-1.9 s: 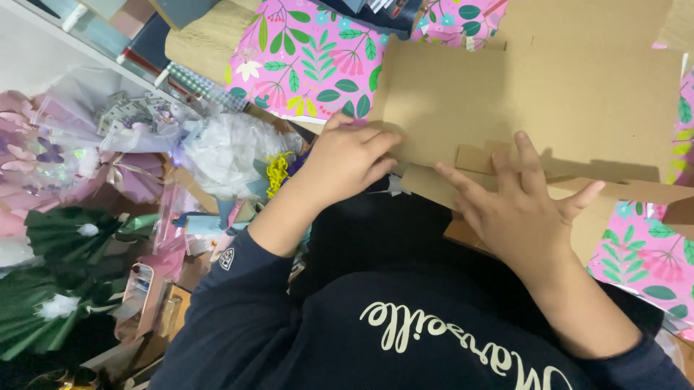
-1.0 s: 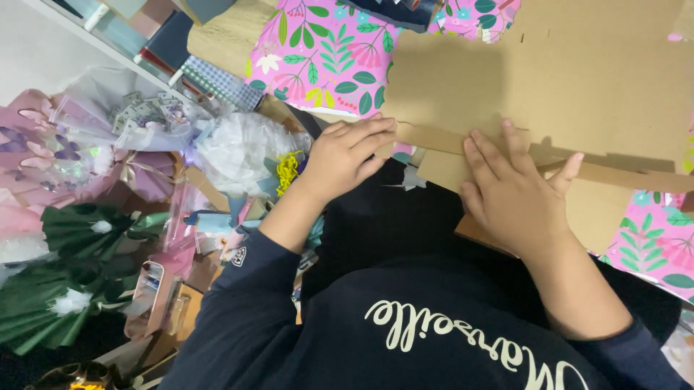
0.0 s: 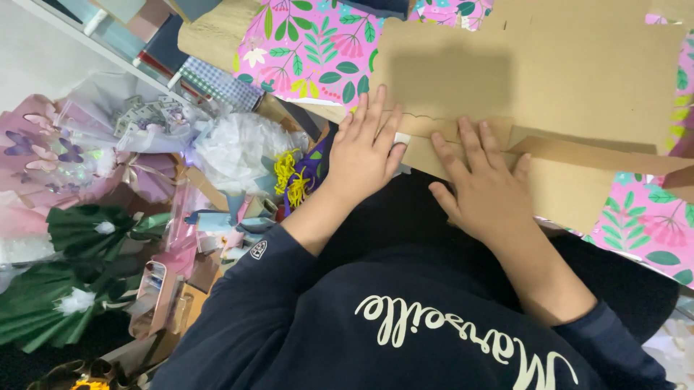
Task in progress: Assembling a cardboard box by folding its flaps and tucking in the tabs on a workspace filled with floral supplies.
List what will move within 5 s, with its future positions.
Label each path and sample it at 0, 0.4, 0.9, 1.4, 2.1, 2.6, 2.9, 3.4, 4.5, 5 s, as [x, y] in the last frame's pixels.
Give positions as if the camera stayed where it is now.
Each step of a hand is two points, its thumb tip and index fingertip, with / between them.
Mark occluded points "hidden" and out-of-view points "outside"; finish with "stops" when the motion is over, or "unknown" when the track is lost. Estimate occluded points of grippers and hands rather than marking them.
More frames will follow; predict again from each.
brown cardboard box blank: [526, 89] [530, 88] [524, 83] [524, 84] [522, 72] [515, 70] [520, 84] [517, 108] [545, 134] [510, 135]
left hand: [403, 142]/[401, 108] [400, 157]/[387, 100] [395, 154]/[402, 103] [419, 156]/[443, 111] [465, 170]/[468, 115] [385, 90]/[371, 55] [374, 113]/[375, 112] [417, 210]/[419, 200] [434, 142]/[462, 133] [401, 191]/[406, 185]
right hand: [432, 187]/[437, 136] [428, 183]/[436, 136] [432, 190]/[436, 136] [509, 189]/[545, 168] [507, 187]/[535, 132] [529, 184]/[541, 146] [531, 181]/[546, 148] [551, 153]/[601, 114] [601, 264]/[592, 265] [603, 237]/[593, 228]

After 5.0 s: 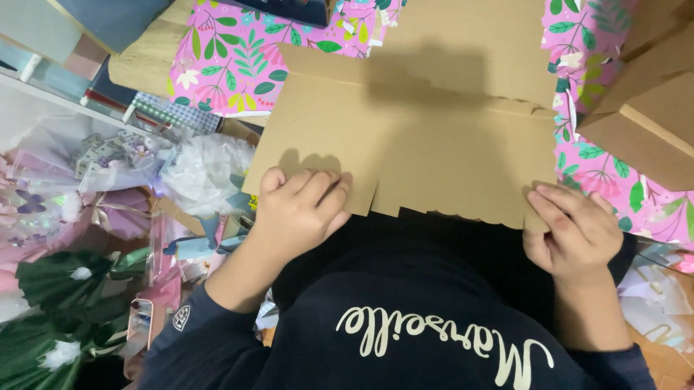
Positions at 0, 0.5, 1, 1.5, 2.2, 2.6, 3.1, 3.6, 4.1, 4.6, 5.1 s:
brown cardboard box blank: [434, 119] [425, 92] [429, 87] [429, 82] [425, 83] [421, 82] [418, 86] [418, 82] [412, 78] [411, 67] [407, 65]
left hand: [342, 190]/[344, 184] [368, 193]/[362, 140] [446, 145]/[438, 157] [433, 151]/[437, 160] [435, 138]/[455, 121] [434, 169]/[448, 126] [386, 185]/[396, 144] [385, 193]/[390, 146] [374, 146]/[374, 124] [369, 132]/[351, 117] [371, 127]/[367, 105]
right hand: [538, 203]/[529, 195] [519, 155]/[514, 161] [521, 133]/[520, 130] [482, 164]/[510, 144] [488, 130]/[509, 130] [479, 149]/[491, 124] [480, 159]/[494, 134] [420, 165]/[417, 147] [420, 117]/[425, 123] [431, 110]/[442, 124] [404, 117]/[413, 107]

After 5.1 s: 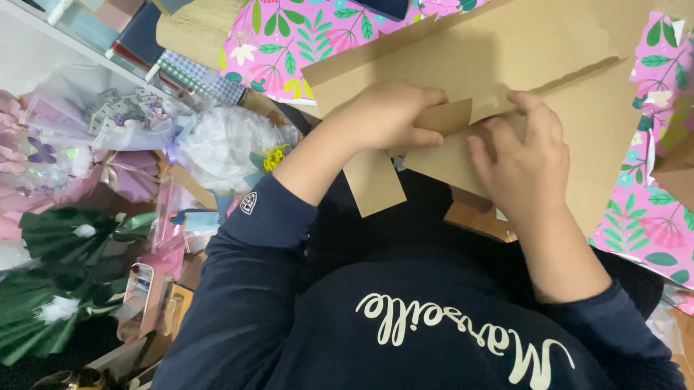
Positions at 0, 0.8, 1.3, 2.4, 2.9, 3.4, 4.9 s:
brown cardboard box blank: [493, 81] [493, 71] [492, 74] [519, 89] [520, 89] [522, 93] [549, 100]
left hand: [439, 140]/[435, 114] [437, 130]/[447, 89] [439, 177]/[441, 116] [381, 132]/[378, 107] [421, 160]/[426, 121] [396, 145]/[385, 105] [486, 143]/[471, 160]
right hand: [478, 134]/[490, 126] [458, 167]/[454, 118] [450, 165]/[454, 117] [464, 174]/[497, 118] [464, 173]/[464, 127] [460, 173]/[462, 128] [520, 161]/[548, 145]

